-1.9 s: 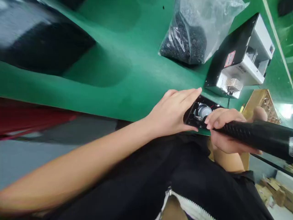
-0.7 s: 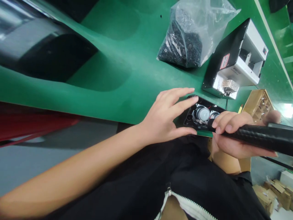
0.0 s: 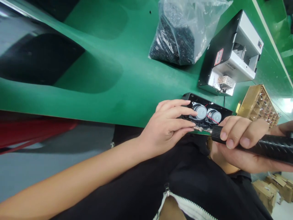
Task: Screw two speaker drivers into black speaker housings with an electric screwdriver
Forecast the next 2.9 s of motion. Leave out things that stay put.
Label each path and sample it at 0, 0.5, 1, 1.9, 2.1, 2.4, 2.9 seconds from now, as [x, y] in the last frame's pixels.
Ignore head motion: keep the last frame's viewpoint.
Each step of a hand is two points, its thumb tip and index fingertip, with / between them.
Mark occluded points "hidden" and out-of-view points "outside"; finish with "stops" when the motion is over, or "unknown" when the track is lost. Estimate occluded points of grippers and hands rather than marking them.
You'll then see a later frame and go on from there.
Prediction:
black electric screwdriver: [263, 145] [251, 135] [242, 127] [244, 130] [245, 131] [245, 130] [258, 145]
black speaker housing with two drivers: [206, 114] [206, 114] [200, 112] [200, 112] [201, 112] [200, 112] [206, 115]
left hand: [189, 124]/[194, 127] [193, 129]/[188, 89] [192, 127]/[192, 92] [193, 126]/[193, 92] [192, 126]/[192, 92] [194, 130]/[192, 92] [191, 124]/[194, 125]
right hand: outside [277, 155]/[277, 115] [243, 154]/[218, 119] [253, 163]/[246, 114] [244, 152]/[217, 121] [255, 160]/[243, 118] outside

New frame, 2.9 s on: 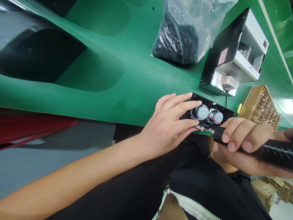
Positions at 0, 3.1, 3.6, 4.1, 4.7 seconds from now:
black electric screwdriver: [263, 149] hidden hidden [274, 161] [249, 146]
left hand: [193, 124]/[196, 125] [190, 127]/[192, 109] [190, 125]/[194, 127] [190, 137]/[191, 87] [191, 128]/[195, 92]

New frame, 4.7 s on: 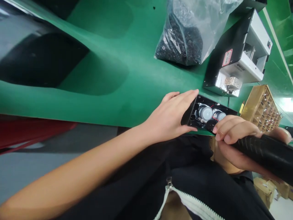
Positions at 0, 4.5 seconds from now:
black electric screwdriver: [259, 148] [263, 139]
black speaker housing with two drivers: [211, 114] [216, 111]
left hand: [194, 129]/[198, 93] [203, 126]/[206, 92]
right hand: [221, 143]/[229, 149] [221, 138]/[234, 136]

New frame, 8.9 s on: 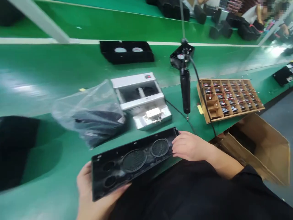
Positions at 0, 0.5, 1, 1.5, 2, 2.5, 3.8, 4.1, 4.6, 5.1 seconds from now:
black speaker housing: [135, 162] [144, 153] [153, 144] stops
round speaker driver with red wire: hidden hidden [210, 89] [182, 138] [143, 151] [154, 146] stops
round speaker driver with red wire: hidden hidden hidden hidden hidden [231, 75] [172, 137] stops
right hand: [172, 157]/[172, 154] [208, 105]/[206, 105] [210, 89]/[211, 84] [201, 120]/[199, 119] [212, 87]/[211, 87] [232, 70]/[237, 74] [176, 141]/[168, 137] [175, 141]/[169, 138] [174, 143]/[167, 138] [173, 143]/[168, 140]

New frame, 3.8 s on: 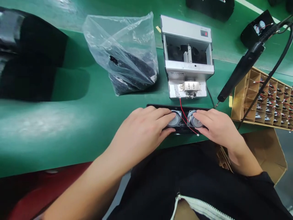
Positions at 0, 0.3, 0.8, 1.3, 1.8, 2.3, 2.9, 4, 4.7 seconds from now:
round speaker driver with red wire: [195, 119] [193, 119] [194, 119] [195, 120] [198, 119] [208, 115] [204, 117] [193, 119] [192, 119]
left hand: [169, 125]/[173, 118] [171, 125]/[175, 119] [171, 124]/[175, 118] [172, 122]/[174, 121] [184, 133]/[186, 139] [175, 121]/[177, 131] [175, 121]/[175, 128] [167, 120]/[177, 116] [169, 119]/[176, 116]
right hand: [198, 124]/[193, 117] [195, 122]/[190, 116] [196, 125]/[190, 116] [195, 125]/[190, 119] [201, 124]/[194, 117] [210, 121]/[206, 112] [204, 124]/[201, 115] [196, 123]/[189, 114] [194, 125]/[189, 117]

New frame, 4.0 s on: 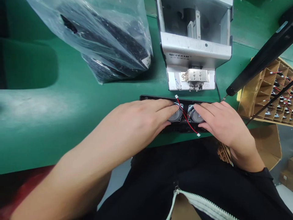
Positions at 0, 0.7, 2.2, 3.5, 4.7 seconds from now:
black electric screwdriver: [262, 60] [262, 60] [262, 60] outside outside
black speaker housing: [179, 115] [179, 115] [179, 115] [164, 119] [173, 118]
round speaker driver with red wire: [174, 112] [175, 114] [174, 115] hidden [155, 109]
round speaker driver with red wire: [196, 114] [195, 114] [194, 116] [188, 114] [193, 114]
left hand: [167, 115]/[178, 110] [170, 115]/[178, 110] [166, 117]/[180, 111] [182, 119]/[187, 112] [185, 119]/[190, 115]
right hand: [199, 119]/[193, 108] [197, 121]/[192, 111] [196, 123]/[194, 112] outside [150, 89]/[167, 57]

